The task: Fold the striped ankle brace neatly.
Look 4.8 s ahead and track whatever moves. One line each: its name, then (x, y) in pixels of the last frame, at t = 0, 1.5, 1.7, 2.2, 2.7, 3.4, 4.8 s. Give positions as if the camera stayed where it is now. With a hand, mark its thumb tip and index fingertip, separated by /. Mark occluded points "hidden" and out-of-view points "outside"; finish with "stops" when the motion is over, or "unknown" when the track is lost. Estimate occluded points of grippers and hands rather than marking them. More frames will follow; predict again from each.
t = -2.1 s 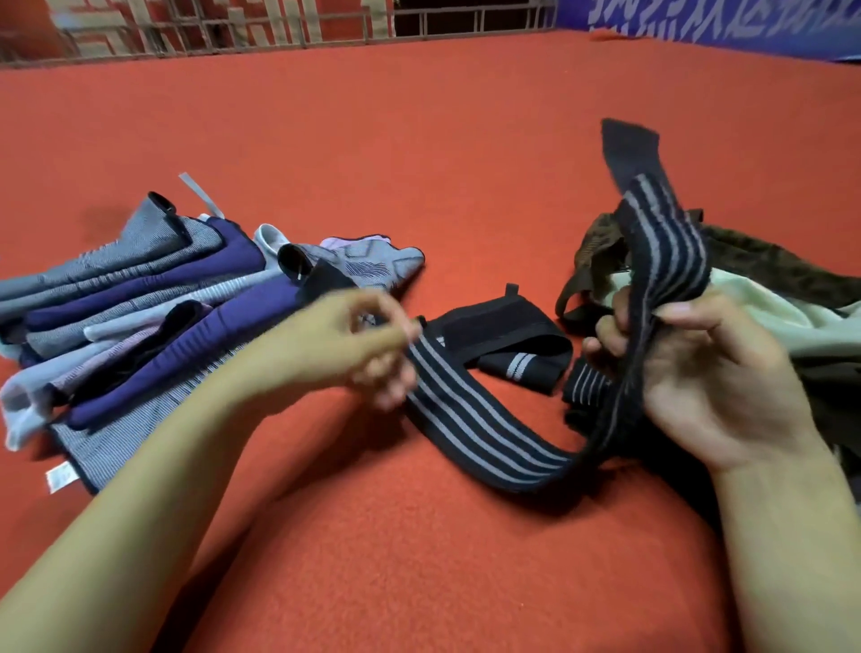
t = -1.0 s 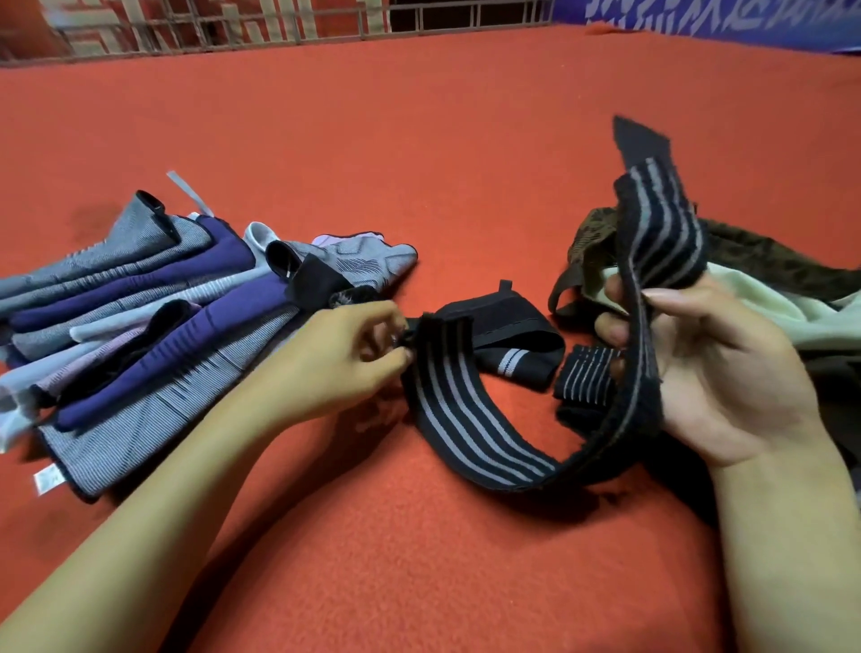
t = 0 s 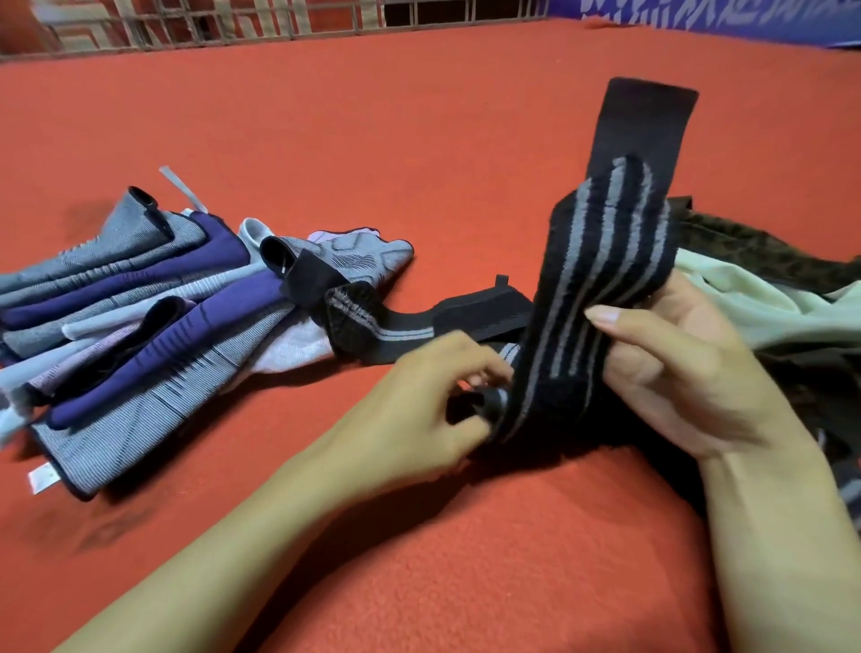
black ankle brace with multiple gray stripes: (585, 310) (461, 255) (433, 264) (460, 269) (486, 262) (486, 339) hidden
left hand: (479, 416)/(510, 395) (438, 227)/(459, 207) (416, 225)/(434, 200) (442, 286)/(443, 247) (474, 315)/(493, 275) (471, 304)/(499, 324) (433, 377)/(440, 338)
right hand: (589, 316)/(574, 259) (519, 315)/(512, 367) (472, 353)/(493, 386) (479, 329)/(526, 232) (528, 295)/(498, 275) (509, 293)/(515, 349) (580, 292)/(543, 285)

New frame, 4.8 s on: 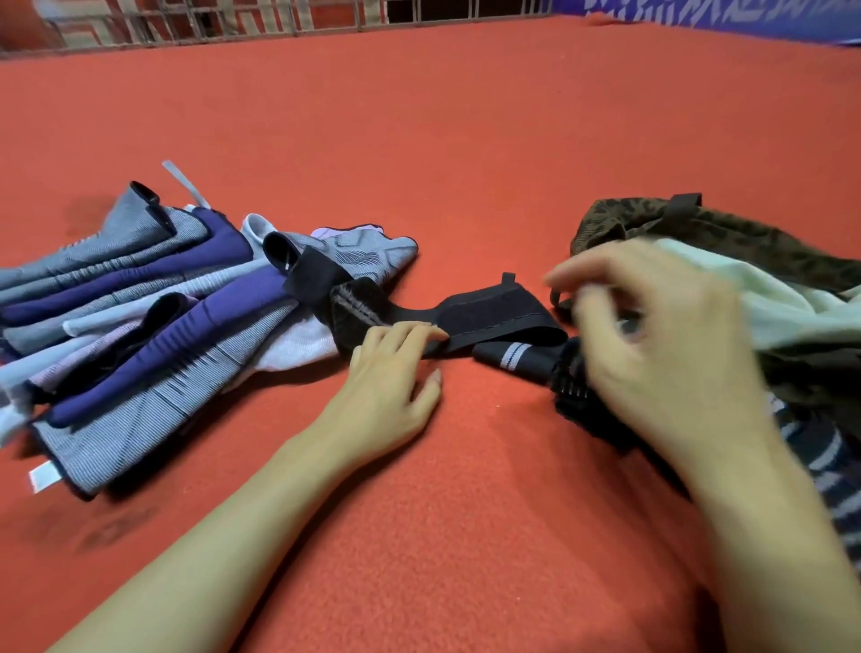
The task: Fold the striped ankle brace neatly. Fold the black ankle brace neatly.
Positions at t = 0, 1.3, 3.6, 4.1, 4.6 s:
black ankle brace with a double gray center line: (451, 320) (279, 173) (199, 235) (269, 130) (221, 208)
left hand: (438, 376)/(445, 336) (210, 216)/(237, 241) (18, 166)/(31, 148) (179, 289)/(210, 271) (138, 294)/(200, 250)
right hand: (591, 290)/(553, 283) (376, 192)/(348, 191) (347, 267)/(249, 189) (377, 63)/outside (352, 103)/outside

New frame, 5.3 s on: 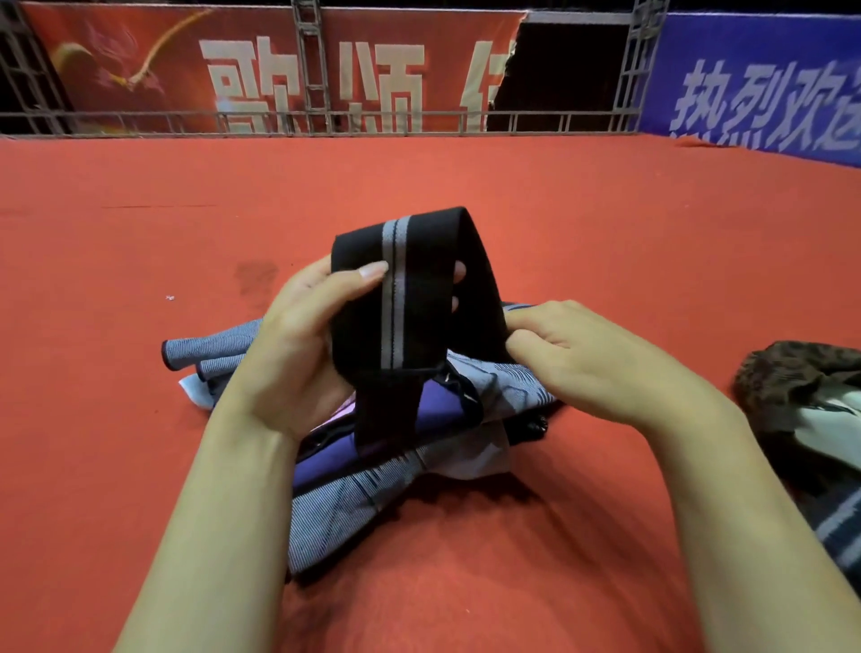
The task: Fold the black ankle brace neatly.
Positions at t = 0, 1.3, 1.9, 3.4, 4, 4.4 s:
black ankle brace with a double gray center line: (410, 283) (524, 284) (523, 292) (508, 295) (532, 312) (570, 353)
black patterned sock with gray inside: (504, 386) (504, 386) (504, 386) (471, 455) (478, 471) (439, 437)
left hand: (388, 275)/(429, 253) (449, 309)/(487, 328) (484, 395)/(500, 385) (433, 326)/(451, 338) (458, 362)/(420, 373) (421, 282)/(383, 317)
right hand: (519, 342)/(529, 359) (561, 214)/(526, 195) (562, 215)/(533, 197) (449, 383)/(449, 306) (522, 344)/(495, 348) (558, 372)/(541, 381)

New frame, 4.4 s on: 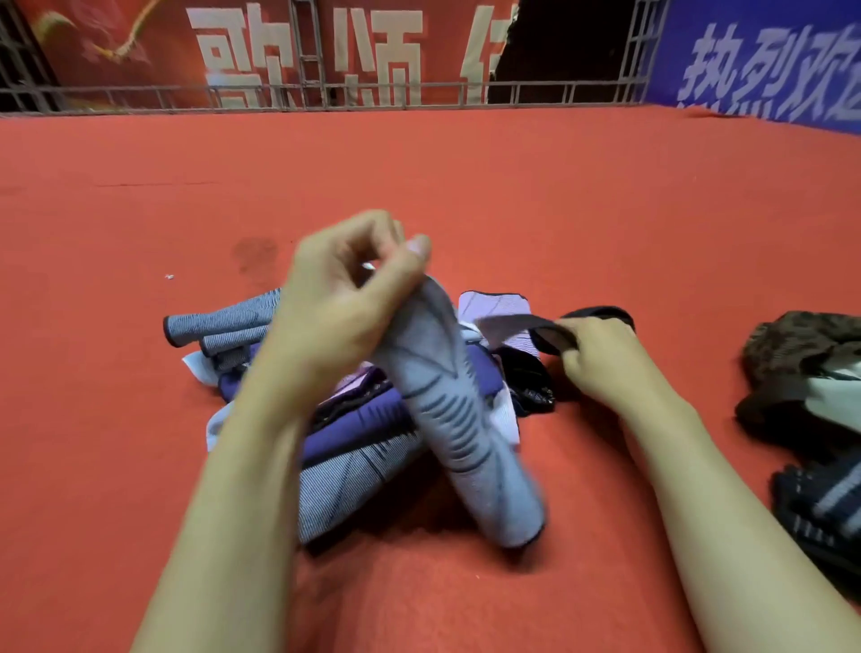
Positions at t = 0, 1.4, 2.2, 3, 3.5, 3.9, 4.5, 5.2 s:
black ankle brace with a double gray center line: (579, 326) (445, 284) (517, 237) (500, 236) (536, 217) (569, 200) (532, 242) (475, 252)
black patterned sock with gray inside: (455, 404) (432, 467) stops
left hand: (430, 249)/(392, 285) (415, 236)/(420, 256) (472, 290)/(503, 276) (442, 228)/(439, 283) (411, 224)/(464, 241) (422, 220)/(477, 220) (505, 239)/(531, 262) (475, 253)/(499, 273)
right hand: (566, 346)/(548, 355) (472, 241)/(481, 130) (540, 207)/(506, 210) (518, 225)/(497, 222) (546, 210)/(531, 213) (566, 205)/(561, 189) (550, 220)/(554, 201) (487, 243)/(498, 198)

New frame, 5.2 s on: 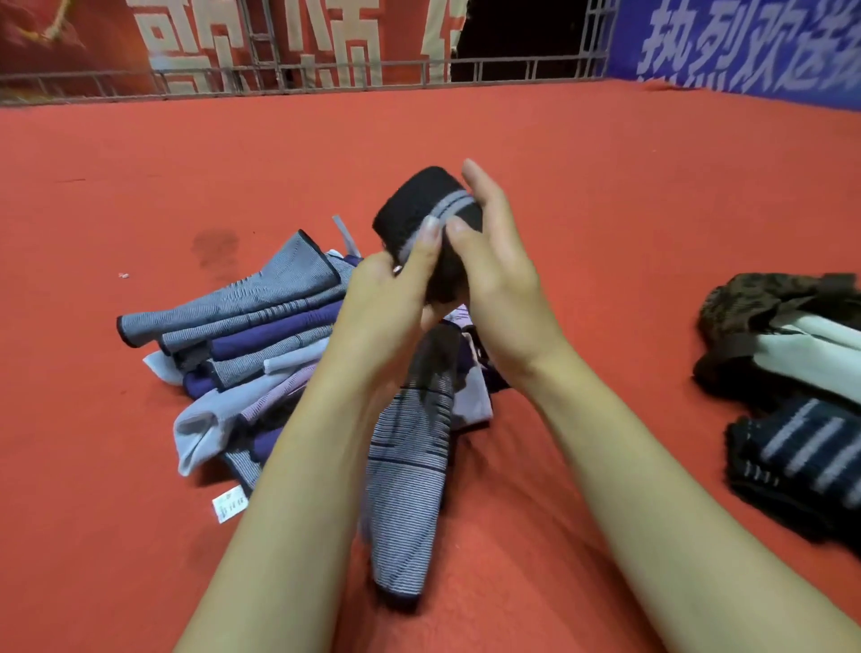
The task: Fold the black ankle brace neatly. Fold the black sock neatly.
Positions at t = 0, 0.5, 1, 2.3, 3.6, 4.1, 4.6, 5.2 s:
black ankle brace with a double gray center line: (430, 226) (687, 340) (678, 450) (684, 448) stops
black patterned sock with gray inside: (410, 458) (410, 458) (410, 458) (380, 310) (357, 218) (322, 256) (327, 232) (409, 260)
left hand: (436, 230)/(462, 250) (684, 367)/(684, 327) (529, 350)/(534, 356) (348, 203)/(369, 237) unknown
right hand: (446, 218)/(456, 173) (717, 393)/(682, 355) (713, 513)/(711, 443) (354, 257)/(338, 255) (416, 232)/(374, 211) (374, 290)/(358, 271) (365, 259)/(353, 221) (433, 263)/(442, 231)

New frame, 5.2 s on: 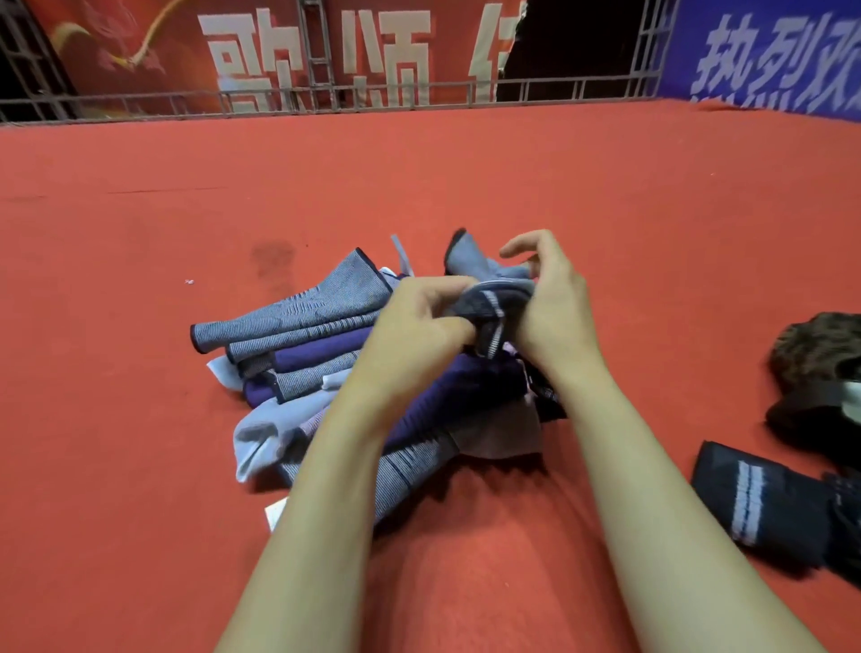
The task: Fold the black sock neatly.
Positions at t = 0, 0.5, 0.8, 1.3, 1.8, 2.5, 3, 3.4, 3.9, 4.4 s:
black patterned sock with gray inside: (487, 296) (435, 328) (445, 327) (461, 326) (417, 329) (398, 337) (399, 326) (404, 333) (379, 321) (370, 336)
right hand: (491, 290)/(502, 258) (452, 346)/(412, 320) unknown

